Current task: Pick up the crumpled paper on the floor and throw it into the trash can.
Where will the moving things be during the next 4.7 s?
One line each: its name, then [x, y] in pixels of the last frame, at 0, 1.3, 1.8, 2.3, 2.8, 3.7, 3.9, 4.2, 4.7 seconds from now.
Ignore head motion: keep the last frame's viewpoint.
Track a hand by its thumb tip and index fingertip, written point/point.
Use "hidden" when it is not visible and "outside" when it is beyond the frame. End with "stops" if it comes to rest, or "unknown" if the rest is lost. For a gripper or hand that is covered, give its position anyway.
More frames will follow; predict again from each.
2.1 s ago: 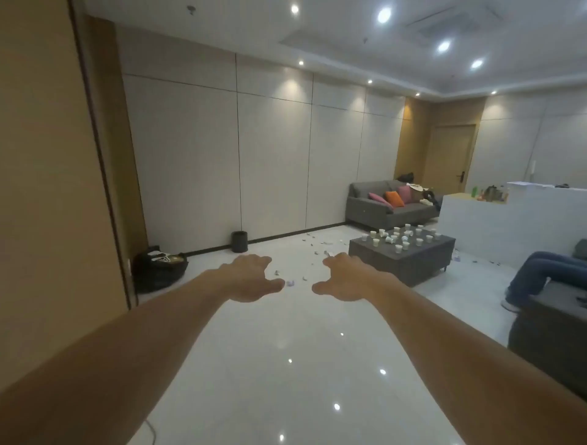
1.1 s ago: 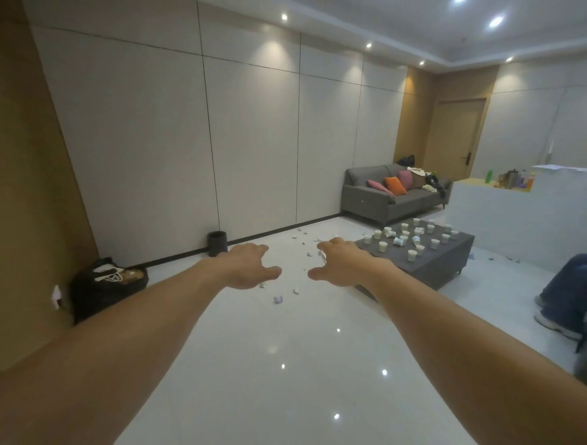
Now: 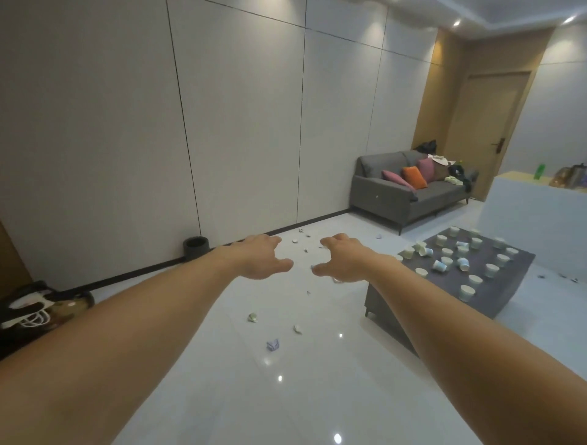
white crumpled paper: [297, 329] [297, 329] [297, 329] [297, 329] [292, 330] [258, 333] [255, 325] [241, 286] [207, 233]
purple crumpled paper: [272, 345] [272, 345] [272, 345] hidden hidden [268, 346] [266, 330] [253, 287] [219, 232]
left hand: [292, 262]/[277, 237] [283, 210]/[277, 206] [285, 245]/[279, 246] [285, 311]/[281, 312] [282, 322]/[277, 323] [258, 332]/[256, 331] [254, 325]/[252, 323] [240, 287]/[241, 283] [207, 233]/[206, 231]
right hand: [312, 268]/[321, 238] [292, 211]/[294, 204] [292, 247]/[291, 245] [295, 320]/[294, 314] [292, 327]/[293, 327] [269, 345]/[268, 344] [266, 330]/[265, 329] [252, 287]/[250, 285] [219, 231]/[217, 231]

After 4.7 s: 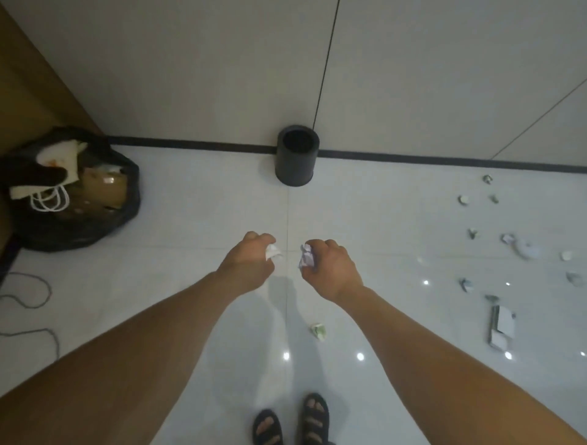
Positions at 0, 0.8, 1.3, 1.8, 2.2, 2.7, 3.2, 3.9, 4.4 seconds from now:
white crumpled paper: [272, 251] [294, 95] [294, 66] [302, 101] [296, 134] [303, 119] hidden hidden hidden
purple crumpled paper: [306, 256] [322, 99] [312, 75] [311, 107] [304, 136] [308, 125] hidden hidden hidden
left hand: [269, 259]/[273, 238] [294, 97]/[296, 82] [294, 63]/[295, 58] [302, 100]/[302, 96] [297, 135]/[296, 128] [305, 120]/[305, 112] [342, 93]/[349, 88] [374, 183]/[394, 185] [369, 276]/[388, 282]
right hand: [305, 261]/[305, 245] [318, 103]/[320, 100] [310, 78]/[313, 75] [308, 107]/[312, 105] [302, 138]/[308, 134] [310, 127]/[318, 124] [346, 97]/[362, 95] [366, 199]/[388, 212] [353, 301]/[374, 321]

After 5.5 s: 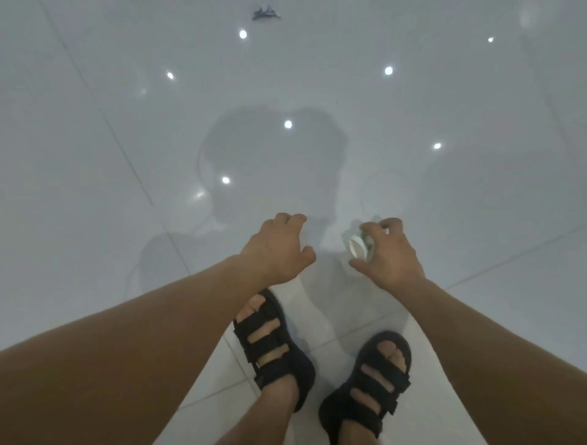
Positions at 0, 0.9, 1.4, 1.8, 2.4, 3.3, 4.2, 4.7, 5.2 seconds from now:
green and white crumpled paper: [360, 245] outside outside outside outside hidden hidden outside outside
small purple paper scrap: [266, 14] [266, 14] [266, 14] [266, 14] outside hidden hidden outside outside
left hand: [313, 244]/[303, 211] outside outside outside outside unknown
right hand: [350, 260]/[361, 226] outside outside outside outside unknown

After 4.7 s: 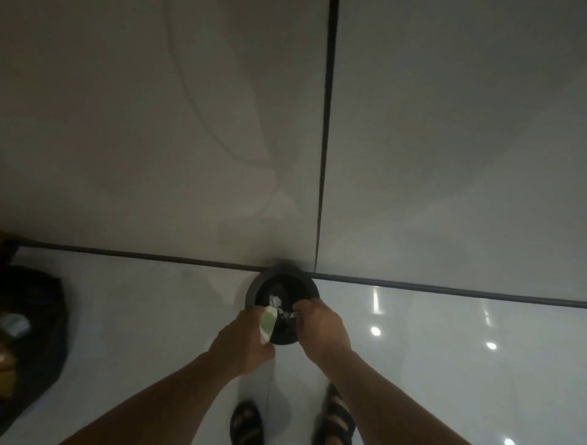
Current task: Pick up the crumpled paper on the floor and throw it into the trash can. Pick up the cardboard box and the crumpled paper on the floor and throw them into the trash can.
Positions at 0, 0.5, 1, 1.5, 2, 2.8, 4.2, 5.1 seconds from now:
green and white crumpled paper: [268, 323] [268, 302] hidden hidden hidden hidden hidden hidden
small purple paper scrap: [288, 315] [284, 302] hidden hidden hidden hidden hidden hidden
left hand: [276, 343]/[267, 308] [270, 319]/[266, 286] [268, 308]/[270, 270] [432, 430]/[447, 357] outside outside outside outside
right hand: [296, 317]/[294, 308] [286, 304]/[288, 297] [289, 317]/[306, 295] outside/[506, 434] outside outside outside outside

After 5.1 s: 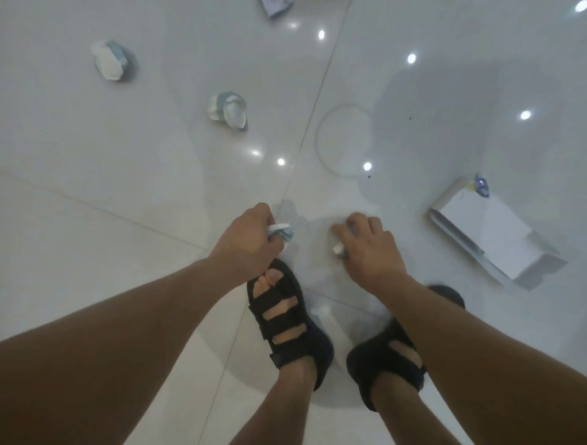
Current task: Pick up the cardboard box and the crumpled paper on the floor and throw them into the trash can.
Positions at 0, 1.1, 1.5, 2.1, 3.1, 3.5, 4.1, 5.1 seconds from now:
blue and white crumpled paper: [281, 232] hidden hidden hidden outside outside hidden hidden
blue and white crumpled paper: [340, 249] hidden hidden hidden outside outside hidden hidden

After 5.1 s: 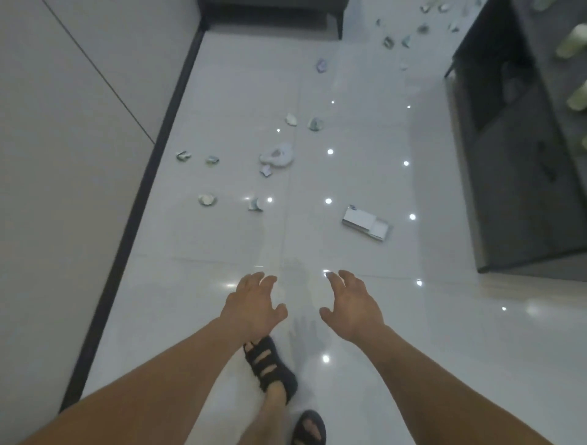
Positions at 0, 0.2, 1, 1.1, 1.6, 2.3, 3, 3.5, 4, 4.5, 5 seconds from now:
white cardboard box: [365, 223] [365, 223] [365, 223] [365, 223] [365, 219] [333, 180] [225, 176] [217, 206] [218, 224] [163, 214] [82, 256]
blue and white crumpled paper: [255, 205] [255, 205] [255, 205] [255, 205] [255, 205] [255, 205] [255, 205] [255, 205] [257, 208] [204, 190] [141, 192]
left hand: [285, 301]/[273, 272] [307, 258]/[295, 236] [357, 178]/[345, 169] [358, 181]/[348, 172] [343, 210]/[335, 202] [332, 187]/[325, 170] [236, 181]/[215, 196] [235, 207]/[229, 222] [237, 222]/[231, 240] [188, 206]/[179, 234] [123, 224]/[124, 274]
right hand: [321, 304]/[329, 268] [340, 263]/[349, 233] [381, 204]/[387, 185] [380, 209]/[386, 189] [363, 231]/[368, 209] [340, 189]/[330, 173] [257, 173]/[246, 160] [257, 199]/[246, 191] [258, 210]/[246, 206] [208, 194]/[188, 188] [146, 196]/[103, 197]

